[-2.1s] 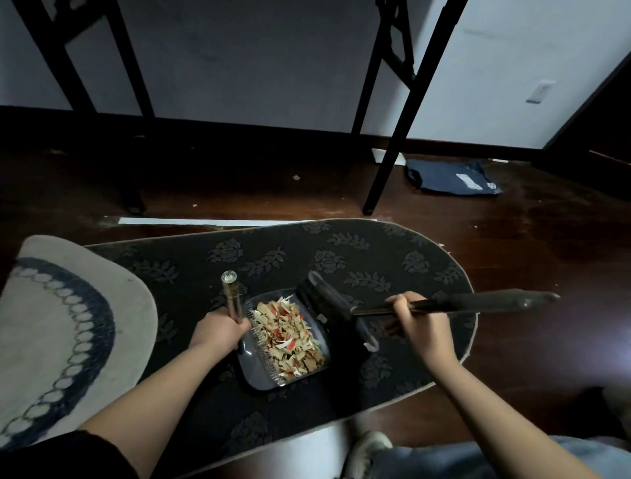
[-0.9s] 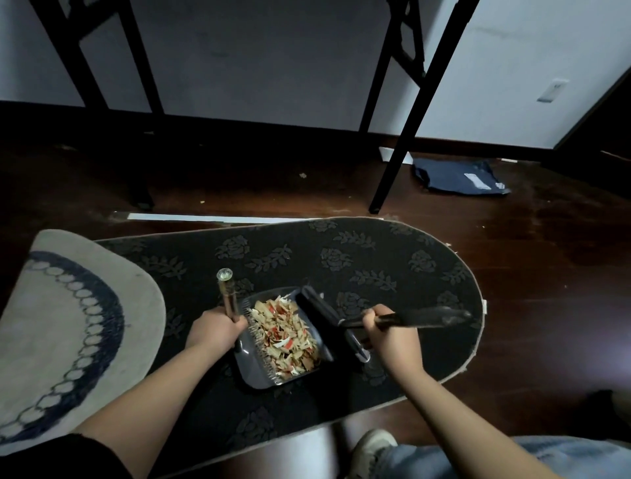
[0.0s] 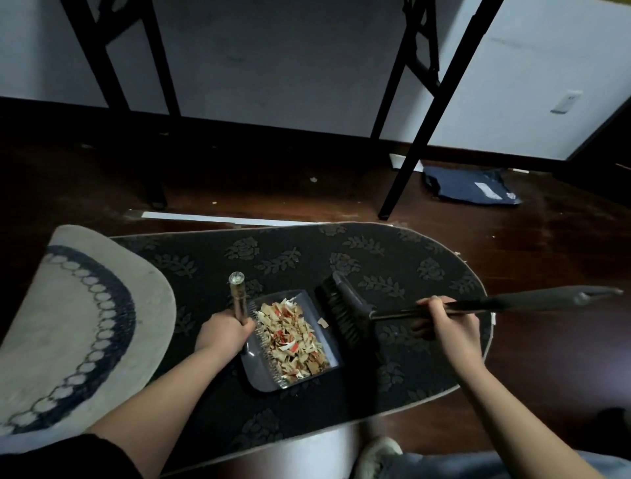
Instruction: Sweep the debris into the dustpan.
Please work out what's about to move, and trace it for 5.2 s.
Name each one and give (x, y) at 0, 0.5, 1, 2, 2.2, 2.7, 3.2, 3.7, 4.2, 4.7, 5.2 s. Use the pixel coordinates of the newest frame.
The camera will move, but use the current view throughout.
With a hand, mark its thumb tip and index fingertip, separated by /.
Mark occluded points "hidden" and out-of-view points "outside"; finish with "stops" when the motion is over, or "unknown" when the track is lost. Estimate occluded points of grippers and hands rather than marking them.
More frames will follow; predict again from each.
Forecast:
gray dustpan with metal handle: (282, 339) (282, 339) (282, 340) (265, 346) (265, 345) (265, 345) (273, 336) (266, 343) (256, 346) (243, 351) (237, 356)
short gray broom: (434, 309) (399, 319) (419, 319) (379, 337) (409, 323) (396, 327) (416, 324) (429, 314) (363, 322) (326, 337) (355, 320)
pile of paper and cardboard scraps: (291, 342) (291, 342) (291, 342) (274, 347) (274, 345) (274, 345) (282, 337) (274, 343) (252, 353) stops
left hand: (251, 316)/(246, 325) (249, 315)/(245, 329) (252, 316)/(245, 329) (231, 324)/(222, 335) (231, 323)/(222, 333) (231, 322)/(221, 330) (237, 312)/(229, 320) (229, 320)/(220, 331) (219, 324)/(209, 334) (206, 331)/(198, 340) (197, 336)/(189, 345)
right hand: (434, 301)/(418, 308) (388, 313)/(386, 325) (411, 310)/(406, 321) (370, 328)/(364, 339) (395, 313)/(390, 325) (384, 315)/(379, 326) (411, 316)/(407, 325) (425, 305)/(420, 316) (353, 310)/(349, 322) (319, 328)/(320, 344) (351, 310)/(350, 326)

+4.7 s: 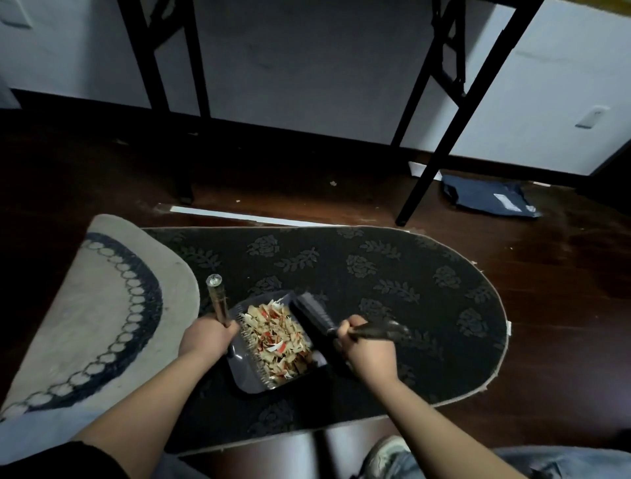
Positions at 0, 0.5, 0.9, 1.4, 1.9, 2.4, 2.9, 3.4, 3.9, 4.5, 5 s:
gray dustpan with metal handle: (266, 341) (260, 345) (258, 345) (255, 347) (257, 346) (252, 352) (248, 352) (276, 330) (282, 328) (278, 328) (245, 356)
short gray broom: (348, 331) (377, 316) (385, 315) (366, 320) (370, 318) (396, 311) (380, 322) (368, 307) (412, 301) (404, 302) (398, 319)
pile of paper and cardboard scraps: (276, 342) (276, 342) (276, 342) (276, 342) (276, 342) (276, 342) (276, 342) (286, 331) (289, 329) (289, 329) (256, 357)
left hand: (233, 318)/(225, 327) (225, 323)/(216, 331) (224, 321)/(216, 330) (223, 322)/(215, 332) (223, 322)/(215, 331) (217, 328)/(210, 339) (213, 327)/(206, 338) (251, 304)/(241, 310) (254, 303)/(242, 310) (251, 305)/(243, 314) (207, 331)/(198, 336)
right hand: (341, 322)/(342, 337) (373, 306)/(371, 321) (374, 304)/(366, 317) (358, 310)/(348, 322) (360, 310)/(358, 321) (389, 302)/(380, 310) (373, 313)/(364, 323) (365, 298)/(364, 314) (405, 290)/(394, 302) (397, 291)/(387, 302) (395, 306)/(385, 323)

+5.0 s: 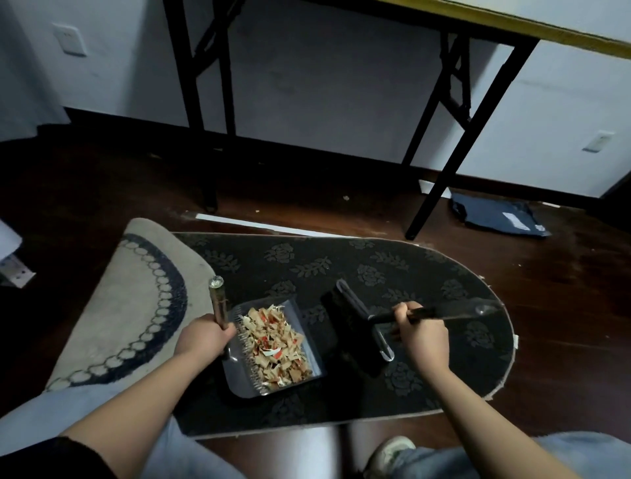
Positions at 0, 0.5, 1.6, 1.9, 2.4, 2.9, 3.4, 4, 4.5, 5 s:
gray dustpan with metal handle: (263, 346) (231, 384) (226, 354) (229, 338) stops
short gray broom: (403, 315) (376, 339) (334, 285) (324, 282) (335, 280) (336, 284) (324, 292) (317, 291) (296, 295) (303, 290)
pile of paper and cardboard scraps: (273, 348) (243, 386) (235, 352) (237, 337) stops
left hand: (231, 321)/(222, 326) (195, 357)/(185, 364) (193, 335)/(187, 349) (195, 319)/(189, 331) (195, 321)/(187, 332) stops
right hand: (401, 303)/(391, 319) (373, 326)/(369, 342) (331, 273)/(327, 293) (320, 275)/(319, 292) (331, 271)/(329, 286) (329, 275)/(325, 286) (317, 284)/(311, 294) (307, 282)/(303, 293) (291, 287)/(289, 298) (299, 282)/(298, 294)

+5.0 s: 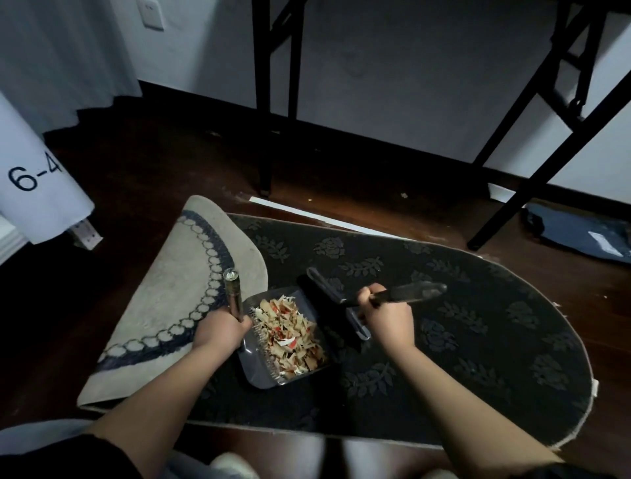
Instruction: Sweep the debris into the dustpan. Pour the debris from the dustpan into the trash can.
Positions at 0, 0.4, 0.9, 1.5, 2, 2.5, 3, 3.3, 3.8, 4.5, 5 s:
gray dustpan with metal handle: (278, 336) (276, 336) (267, 335) (274, 319) (250, 262) (148, 267) outside hidden hidden hidden hidden
short gray broom: (368, 298) (386, 287) (362, 294) (389, 266) (391, 216) (299, 164) outside hidden hidden hidden hidden
pile of paper and cardboard scraps: (288, 337) (288, 337) (276, 335) (285, 315) (267, 254) (179, 246) outside hidden hidden hidden outside
left hand: (247, 313)/(238, 324) (244, 313)/(236, 327) (236, 313)/(225, 324) (232, 297)/(228, 309) (187, 233)/(189, 250) (1, 241)/(35, 266) unknown
right hand: (364, 288)/(361, 302) (379, 277)/(374, 288) (356, 283)/(352, 296) (385, 254)/(379, 269) (385, 199)/(381, 219) (275, 130)/(291, 184) unknown

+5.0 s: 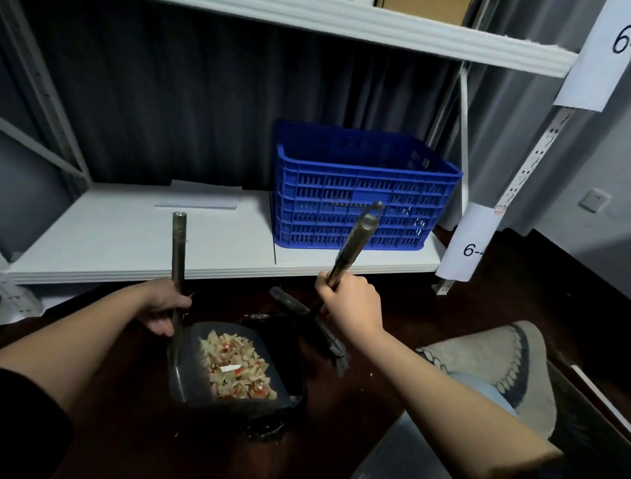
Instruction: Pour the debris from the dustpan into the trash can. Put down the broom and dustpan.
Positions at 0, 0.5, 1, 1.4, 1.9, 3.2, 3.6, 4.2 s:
gray dustpan with metal handle: (222, 364) (206, 364) (208, 362) (207, 357) (193, 363) (361, 304) (371, 309) (357, 315)
short gray broom: (330, 282) (312, 287) (312, 293) (313, 296) (312, 286) (418, 233) (411, 260) (372, 321)
pile of paper and cardboard scraps: (235, 366) (228, 364) (245, 363) (262, 355) (268, 352) stops
left hand: (184, 306)/(172, 319) (198, 290)/(182, 296) (206, 285)/(186, 295) (199, 282)/(186, 291) (209, 264)/(189, 278) (344, 246)/(338, 260) (360, 272)/(357, 289) (356, 314)/(354, 318)
right hand: (320, 271)/(335, 298) (301, 275)/(315, 297) (301, 282)/(312, 301) (302, 285)/(311, 303) (298, 276)/(309, 298) (402, 234)/(403, 241) (414, 245)/(398, 262) (370, 324)/(366, 320)

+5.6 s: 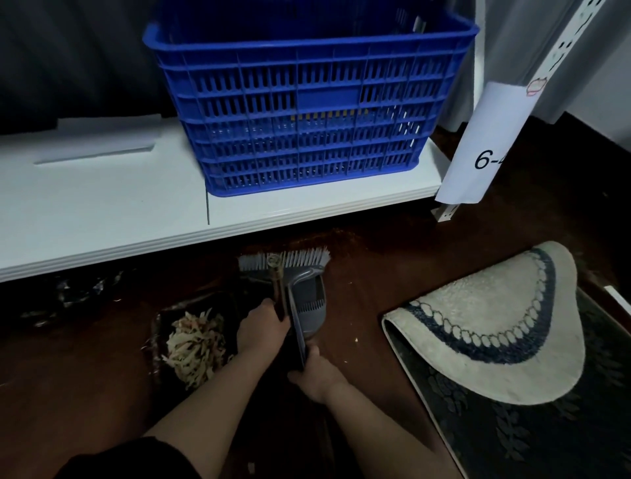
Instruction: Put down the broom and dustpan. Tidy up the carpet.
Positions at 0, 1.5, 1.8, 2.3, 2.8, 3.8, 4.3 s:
short gray broom: (298, 331) (299, 288) (299, 288) hidden hidden hidden hidden
oval beige carpet with dark floral backing: (552, 405) (552, 405) (552, 405) (552, 405) (552, 405) outside outside
left hand: (287, 312)/(276, 311) (411, 315)/(398, 313) (582, 320)/(530, 282) outside (550, 338)/(540, 303) (516, 342)/(503, 294) (528, 356)/(510, 307)
right hand: (290, 369)/(314, 340) (413, 320)/(421, 311) (610, 323)/(619, 310) outside (609, 415)/outside (560, 390)/(590, 390) (602, 414)/(628, 445)

